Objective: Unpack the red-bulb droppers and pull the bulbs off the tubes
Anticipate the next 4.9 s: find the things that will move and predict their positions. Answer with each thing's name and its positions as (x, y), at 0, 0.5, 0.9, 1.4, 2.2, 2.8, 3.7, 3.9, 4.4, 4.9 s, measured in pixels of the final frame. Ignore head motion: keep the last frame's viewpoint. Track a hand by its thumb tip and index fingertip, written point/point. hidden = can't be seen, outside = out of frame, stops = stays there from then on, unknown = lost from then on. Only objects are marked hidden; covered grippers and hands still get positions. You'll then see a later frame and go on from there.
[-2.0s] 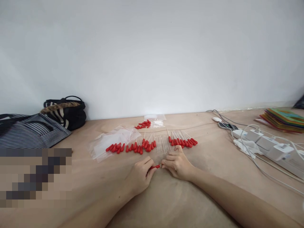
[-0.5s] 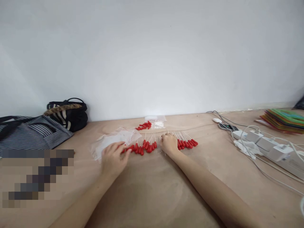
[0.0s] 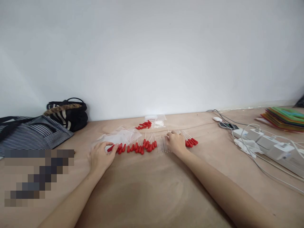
red rubber bulb: (171, 140) (171, 140) (171, 140) (163, 152) (155, 164) (137, 156) (114, 146) (104, 147) (109, 153) (109, 155)
clear dropper tube: (169, 133) (169, 133) (169, 133) (160, 143) (162, 164) (164, 162) (163, 145) hidden hidden hidden
left hand: (117, 144)/(113, 146) (154, 178)/(159, 164) (153, 177)/(158, 163) (152, 158)/(155, 158) (157, 165)/(157, 164) (149, 162)/(150, 166) (117, 147)/(116, 143) (106, 148)/(104, 146) (112, 155)/(107, 151) (151, 172)/(151, 174)
right hand: (167, 136)/(168, 139) (174, 146)/(173, 143) (174, 142)/(172, 143) (167, 155)/(162, 154) (164, 161)/(160, 160) (166, 161)/(167, 161) (164, 145)/(164, 147) (163, 146)/(165, 148) (183, 137)/(182, 138) (172, 136)/(173, 138)

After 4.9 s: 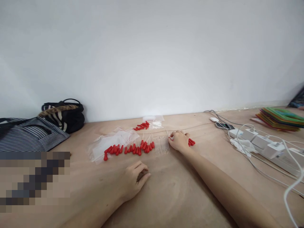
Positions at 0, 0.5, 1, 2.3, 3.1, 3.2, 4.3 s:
red rubber bulb: (170, 140) (171, 141) (149, 167) (153, 164) (144, 161) (143, 155) (110, 156)
clear dropper tube: (168, 134) (166, 133) (157, 160) (160, 163) (168, 147) (168, 138) (167, 144)
left hand: (149, 173)/(148, 175) (147, 166)/(149, 168) (152, 158)/(152, 164) (151, 163)/(153, 163) (142, 161)/(147, 159) (140, 159)/(146, 153) (119, 156)/(111, 161)
right hand: (169, 137)/(171, 138) (169, 139)/(172, 145) (155, 166)/(152, 170) (158, 164)/(163, 167) (171, 149)/(169, 150) (172, 144)/(169, 143) (169, 139)/(173, 141)

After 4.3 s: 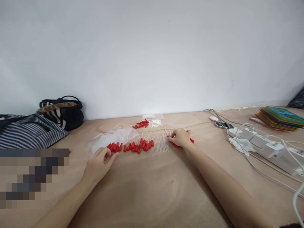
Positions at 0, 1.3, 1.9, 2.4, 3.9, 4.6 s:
red rubber bulb: (170, 138) (144, 157) (146, 163) (151, 163) (110, 153) hidden
clear dropper tube: hidden (138, 147) (156, 159) (158, 162) (164, 141) hidden
left hand: (118, 154)/(110, 159) (151, 155)/(152, 157) (152, 163)/(152, 160) (151, 163)/(149, 166) (113, 155)/(111, 153) (122, 157)/(119, 152)
right hand: (168, 138)/(173, 139) (156, 159)/(157, 161) (158, 157)/(156, 157) (158, 161)/(160, 165) (167, 141)/(163, 142) (182, 139)/(180, 141)

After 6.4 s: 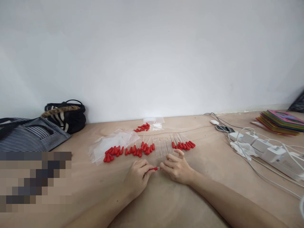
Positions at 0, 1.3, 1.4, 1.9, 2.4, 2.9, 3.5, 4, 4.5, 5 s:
red rubber bulb: (154, 169) (147, 161) (145, 162) (102, 155) (103, 157) stops
clear dropper tube: (161, 168) (164, 144) (164, 145) hidden hidden hidden hidden hidden hidden hidden
red rubber bulb: hidden hidden hidden hidden hidden (184, 146) (171, 146) (147, 164) (154, 166) (148, 162)
clear dropper tube: hidden hidden hidden hidden hidden (179, 138) (168, 138) (157, 160) (160, 166) (172, 143)
left hand: (153, 168)/(155, 170) (146, 166)/(148, 162) (144, 165)/(145, 162) (101, 153)/(99, 155) (129, 154)/(127, 157) (146, 166)/(145, 170) (150, 159)/(152, 160) (151, 164)/(153, 163) (151, 167)/(153, 170) (147, 163)/(151, 163)
right hand: (163, 164)/(162, 167) (165, 142)/(165, 141) (166, 141)/(166, 140) (181, 143)/(179, 145) (177, 151)/(178, 150) (181, 148)/(180, 147) (171, 149)/(169, 149) (162, 164)/(156, 162) (164, 164)/(162, 168) (174, 143)/(172, 146)

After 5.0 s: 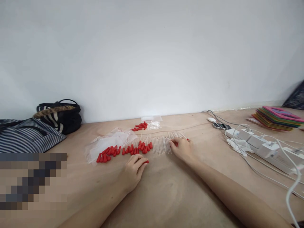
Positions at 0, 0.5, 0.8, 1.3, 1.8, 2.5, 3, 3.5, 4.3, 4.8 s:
red rubber bulb: (145, 162) (144, 162) (137, 160) (110, 158) (113, 160) stops
red rubber bulb: hidden hidden hidden hidden (177, 146) (160, 153) (150, 163) (144, 164) (129, 154) (106, 155)
clear dropper tube: hidden hidden hidden hidden (173, 137) (158, 143) (158, 160) (167, 158) (159, 144) hidden
left hand: (145, 162)/(149, 162) (144, 163)/(148, 161) (137, 160)/(141, 157) (113, 158)/(113, 156) (138, 165)/(139, 166) (153, 161)/(158, 162) (151, 164)/(153, 164) (146, 164)/(147, 169) (129, 157)/(130, 153) (108, 155)/(109, 153)
right hand: (171, 141)/(170, 144) (166, 138)/(166, 138) (169, 137)/(169, 137) (182, 142)/(181, 143) (181, 147)/(177, 146) (163, 158)/(160, 158) (161, 160)/(157, 158) (167, 160)/(167, 163) (159, 139)/(159, 140) (176, 141)/(178, 140)

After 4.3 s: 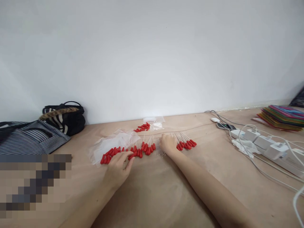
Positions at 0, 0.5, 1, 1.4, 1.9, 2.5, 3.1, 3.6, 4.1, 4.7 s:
red rubber bulb: (133, 155) (109, 156) hidden hidden hidden hidden hidden hidden hidden hidden
red rubber bulb: hidden hidden (185, 146) (181, 145) (155, 166) (151, 168) (148, 168) (147, 164) (128, 160) (109, 155)
clear dropper tube: hidden hidden hidden (177, 137) (152, 153) (161, 164) (172, 153) (169, 143) hidden hidden
left hand: (132, 158)/(133, 155) (111, 156)/(112, 154) (156, 173)/(159, 173) (157, 172)/(159, 175) (156, 158)/(159, 159) (155, 169)/(156, 167) (151, 168)/(151, 170) (146, 165)/(150, 163) unknown
right hand: (161, 140)/(162, 140) (179, 142)/(180, 141) (181, 149)/(182, 149) (181, 147)/(181, 150) (158, 171)/(160, 171) (161, 164)/(158, 164) (172, 154)/(170, 155) (170, 139)/(169, 141) (173, 138)/(173, 139) (179, 145)/(182, 148)

